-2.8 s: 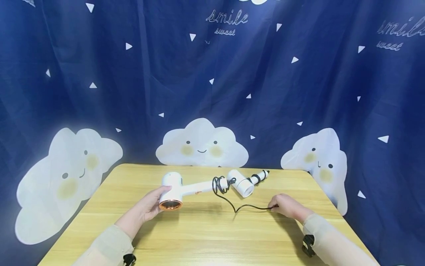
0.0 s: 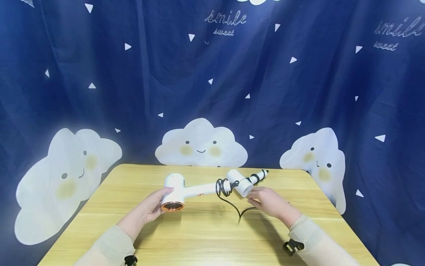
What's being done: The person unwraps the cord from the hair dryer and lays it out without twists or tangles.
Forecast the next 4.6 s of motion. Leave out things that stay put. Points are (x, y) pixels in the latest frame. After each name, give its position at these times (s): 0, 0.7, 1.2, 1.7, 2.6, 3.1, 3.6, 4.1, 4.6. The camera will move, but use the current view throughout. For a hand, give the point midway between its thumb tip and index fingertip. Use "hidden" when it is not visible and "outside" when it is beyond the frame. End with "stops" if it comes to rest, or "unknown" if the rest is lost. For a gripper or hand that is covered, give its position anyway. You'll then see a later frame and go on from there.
black power cord with plug: (235, 207) (235, 207) (231, 203) (230, 203) (234, 192) (236, 186) (239, 182) (238, 184) (236, 190)
right hand: (246, 202) (237, 201) (229, 205) (229, 207) (235, 196) (239, 191) (243, 187) (243, 189) (240, 196)

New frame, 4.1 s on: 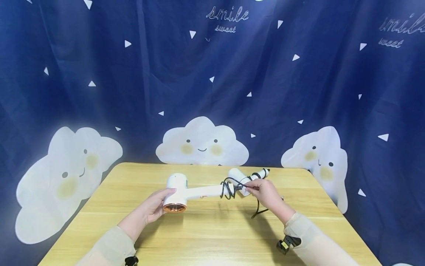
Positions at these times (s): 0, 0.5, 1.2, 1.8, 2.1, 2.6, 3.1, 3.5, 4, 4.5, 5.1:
black power cord with plug: (240, 183) (237, 189) (232, 198) (230, 202) (230, 201) (234, 196) (238, 186) (239, 175) (238, 169) (240, 166) (239, 172)
right hand: (244, 189) (242, 196) (238, 205) (236, 208) (238, 206) (241, 200) (246, 187) (248, 179) (249, 173) (249, 170) (248, 174)

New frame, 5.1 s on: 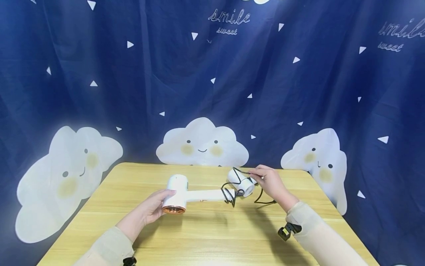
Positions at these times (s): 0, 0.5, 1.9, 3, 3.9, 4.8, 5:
white hair dryer with copper ring: (188, 196) (187, 193) (182, 188) (181, 189) (183, 192) stops
black power cord with plug: (240, 172) (240, 179) (238, 198) (239, 198) (246, 181) (247, 168) (248, 170)
right hand: (248, 175) (250, 182) (250, 200) (253, 199) (258, 180) (259, 168) (260, 170)

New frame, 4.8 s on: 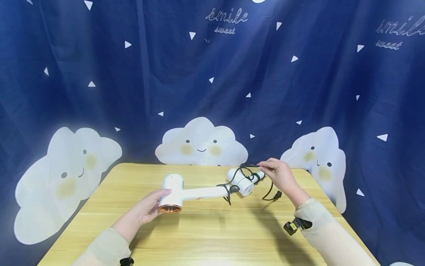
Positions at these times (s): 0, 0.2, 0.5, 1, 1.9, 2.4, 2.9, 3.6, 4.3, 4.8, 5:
white hair dryer with copper ring: (184, 194) (184, 194) (183, 193) (180, 191) stops
black power cord with plug: (246, 168) (247, 169) (250, 170) (254, 179) (264, 194) (270, 195) (270, 196) (267, 194) (267, 195) (268, 195) (261, 198)
left hand: (169, 192) (169, 192) (168, 192) (164, 191) stops
right hand: (258, 168) (259, 169) (261, 172) (267, 180) (279, 197) (289, 199) (290, 202) (288, 201) (285, 199) (280, 196) (279, 194)

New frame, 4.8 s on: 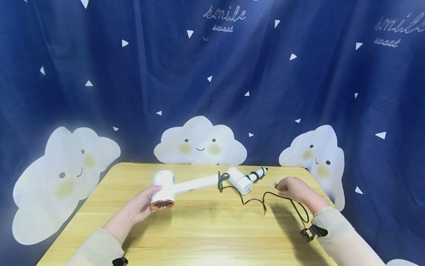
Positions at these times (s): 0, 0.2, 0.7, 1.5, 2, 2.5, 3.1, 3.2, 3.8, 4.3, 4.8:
black power cord with plug: (265, 194) (258, 198) (258, 198) (258, 198) (258, 198) (243, 203) (244, 205) (245, 205) (246, 208) (246, 207) (254, 208)
right hand: (279, 195) (278, 193) (263, 187) (245, 184) (235, 185) (231, 189) (230, 192) (230, 193) (228, 197) (226, 195) (228, 188)

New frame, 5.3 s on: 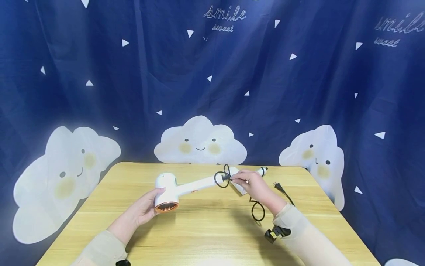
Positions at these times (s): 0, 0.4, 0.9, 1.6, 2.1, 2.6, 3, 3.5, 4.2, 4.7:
black power cord with plug: (255, 202) (255, 201) (257, 201) (257, 206) (259, 210) (258, 205) (256, 198) (256, 191) (260, 185) (266, 187)
right hand: (231, 181) (234, 177) (238, 175) (238, 185) (236, 193) (237, 188) (240, 179) (242, 168) (250, 162) (257, 166)

